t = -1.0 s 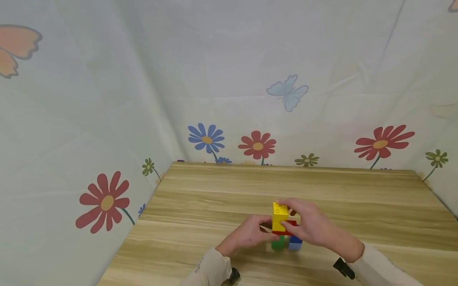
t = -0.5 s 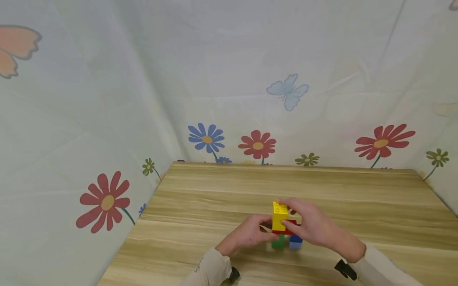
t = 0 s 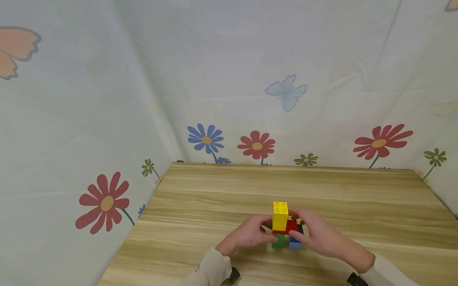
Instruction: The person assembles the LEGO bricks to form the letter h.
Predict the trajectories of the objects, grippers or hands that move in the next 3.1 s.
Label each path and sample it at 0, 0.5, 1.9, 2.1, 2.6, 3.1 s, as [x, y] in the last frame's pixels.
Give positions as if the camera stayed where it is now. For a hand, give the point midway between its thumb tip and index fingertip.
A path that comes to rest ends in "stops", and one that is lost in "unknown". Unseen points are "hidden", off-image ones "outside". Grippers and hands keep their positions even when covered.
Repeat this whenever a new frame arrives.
multicolored LEGO letter h: [284, 230] [285, 229] [284, 213] [284, 212] [283, 212] [283, 216]
left hand: [275, 229] [274, 229] [275, 213] [275, 213] [275, 216] [275, 218]
right hand: [280, 218] [288, 226] [287, 218] [286, 217] [285, 218] [285, 220]

